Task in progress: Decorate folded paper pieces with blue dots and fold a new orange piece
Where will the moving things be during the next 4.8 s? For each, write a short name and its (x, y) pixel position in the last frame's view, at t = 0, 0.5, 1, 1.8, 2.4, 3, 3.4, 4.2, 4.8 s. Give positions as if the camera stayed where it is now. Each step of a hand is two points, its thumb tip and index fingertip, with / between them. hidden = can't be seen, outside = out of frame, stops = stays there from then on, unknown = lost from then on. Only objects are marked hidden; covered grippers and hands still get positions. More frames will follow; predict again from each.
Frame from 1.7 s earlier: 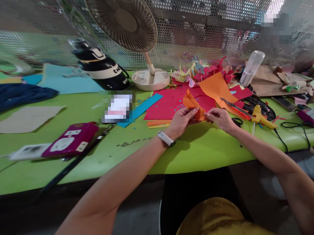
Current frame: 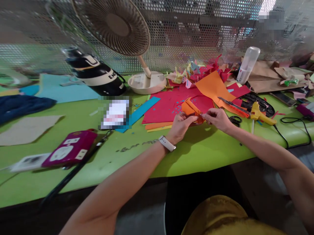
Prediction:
orange utility knife: (234, 105) (234, 105) (234, 105) (234, 105) (234, 105) (231, 103) (232, 94) (217, 117) (216, 120)
left hand: (200, 116)/(200, 114) (201, 112)/(199, 113) (199, 110)/(196, 111) (200, 119)/(198, 118) (199, 117)/(197, 116) (196, 113)/(192, 112) (195, 112)/(192, 111) (196, 114)/(194, 116) (198, 117)/(197, 119)
right hand: (199, 116)/(207, 120) (199, 115)/(205, 118) (199, 116)/(203, 121) (201, 128)/(203, 130) (203, 124)/(203, 124) (236, 108)/(234, 106) (239, 104)/(237, 100) (217, 119)/(228, 123) (216, 122)/(225, 124)

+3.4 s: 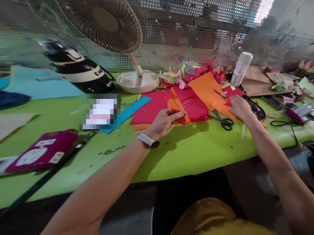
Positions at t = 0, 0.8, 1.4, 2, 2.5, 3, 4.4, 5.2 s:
small folded orange paper piece: (178, 108) (180, 111) (183, 114) (185, 115) (185, 115) (185, 115) (186, 116) (177, 106)
orange utility knife: (225, 97) (209, 119) (208, 123) (207, 125) (206, 125) (206, 126) (205, 127) (208, 118)
left hand: (186, 114)/(183, 113) (187, 116)/(186, 118) (189, 119)/(188, 121) (192, 121)/(191, 123) (192, 121)/(191, 123) (192, 121)/(191, 123) (193, 124)/(191, 124) (187, 114)/(184, 114)
right hand: (231, 107)/(230, 103) (209, 122)/(220, 125) (208, 125)/(217, 127) (204, 128)/(212, 128) (203, 128)/(212, 128) (202, 129)/(210, 128) (202, 129)/(209, 128) (209, 119)/(215, 120)

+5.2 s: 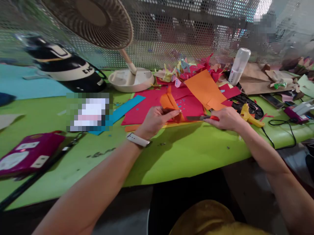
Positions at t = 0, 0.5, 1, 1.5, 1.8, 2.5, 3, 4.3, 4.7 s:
small folded orange paper piece: (171, 106) (167, 103) (165, 104) (168, 105) (168, 105) (173, 108) (177, 109) (182, 109) (180, 107)
orange utility knife: (204, 118) (217, 106) (217, 110) stops
left hand: (183, 113)/(180, 113) (177, 109)/(177, 108) (179, 110)/(179, 110) (180, 110)/(181, 110) (180, 109)/(181, 110) (177, 107)/(180, 112) (184, 113)/(186, 114) (177, 110)/(174, 102) (153, 99)/(163, 100)
right hand: (206, 119)/(213, 119) (218, 106)/(222, 106) (179, 117)/(187, 123) (182, 118)/(189, 122) (181, 119)/(188, 125) (187, 113)/(190, 123) (186, 115)/(191, 121) (191, 110)/(192, 105) (192, 110)/(191, 107)

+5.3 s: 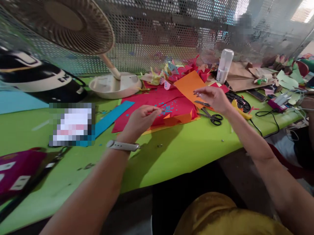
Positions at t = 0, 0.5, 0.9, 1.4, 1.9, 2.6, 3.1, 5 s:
small folded orange paper piece: (178, 119) (178, 119) (174, 115) (173, 120) (169, 121) (168, 108) (163, 105) (159, 106)
yellow hot glue gun: (239, 110) (237, 109) (240, 97) (179, 102) (181, 105) (186, 93) (197, 86) (182, 110)
left hand: (161, 110)/(161, 113) (161, 121)/(168, 113) (165, 124)/(168, 121) (165, 124)/(169, 122) (166, 122)/(164, 123) (149, 100)/(163, 114) (160, 110)/(155, 110) (161, 111)/(160, 111)
right hand: (198, 95)/(193, 94) (241, 115)/(239, 107) (237, 107)/(241, 101) (180, 114)/(184, 104) (186, 116)/(183, 107) (183, 109)/(189, 101) (189, 97)/(192, 95) (176, 120)/(183, 119)

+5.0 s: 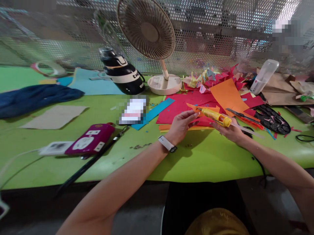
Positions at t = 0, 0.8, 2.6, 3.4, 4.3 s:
small folded orange paper piece: (201, 110) (201, 109) (193, 104) (181, 93) (178, 92)
yellow hot glue gun: (217, 117) (217, 117) hidden (273, 124) hidden
left hand: (200, 114)/(197, 113) (200, 114)/(197, 113) (190, 106)/(185, 106) (174, 98)/(169, 96) (173, 95)/(167, 95)

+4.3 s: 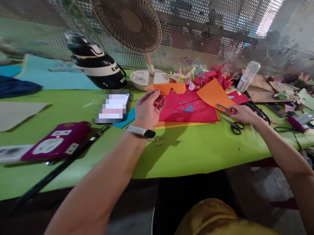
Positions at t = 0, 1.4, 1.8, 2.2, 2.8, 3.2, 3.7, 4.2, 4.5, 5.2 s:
small folded orange paper piece: (167, 88) (173, 95) (173, 96) (173, 97) stops
metal tweezers: (224, 108) (208, 97) (207, 102) (208, 103) (203, 103) stops
left hand: (161, 91)/(154, 91) (168, 97)/(162, 97) (168, 97)/(162, 97) (168, 97)/(163, 98) stops
right hand: (231, 116)/(229, 113) (195, 96)/(199, 106) (196, 104)/(200, 107) (198, 102)/(199, 105) (191, 103)/(193, 106) (193, 103)/(194, 106) (194, 104)/(195, 107) stops

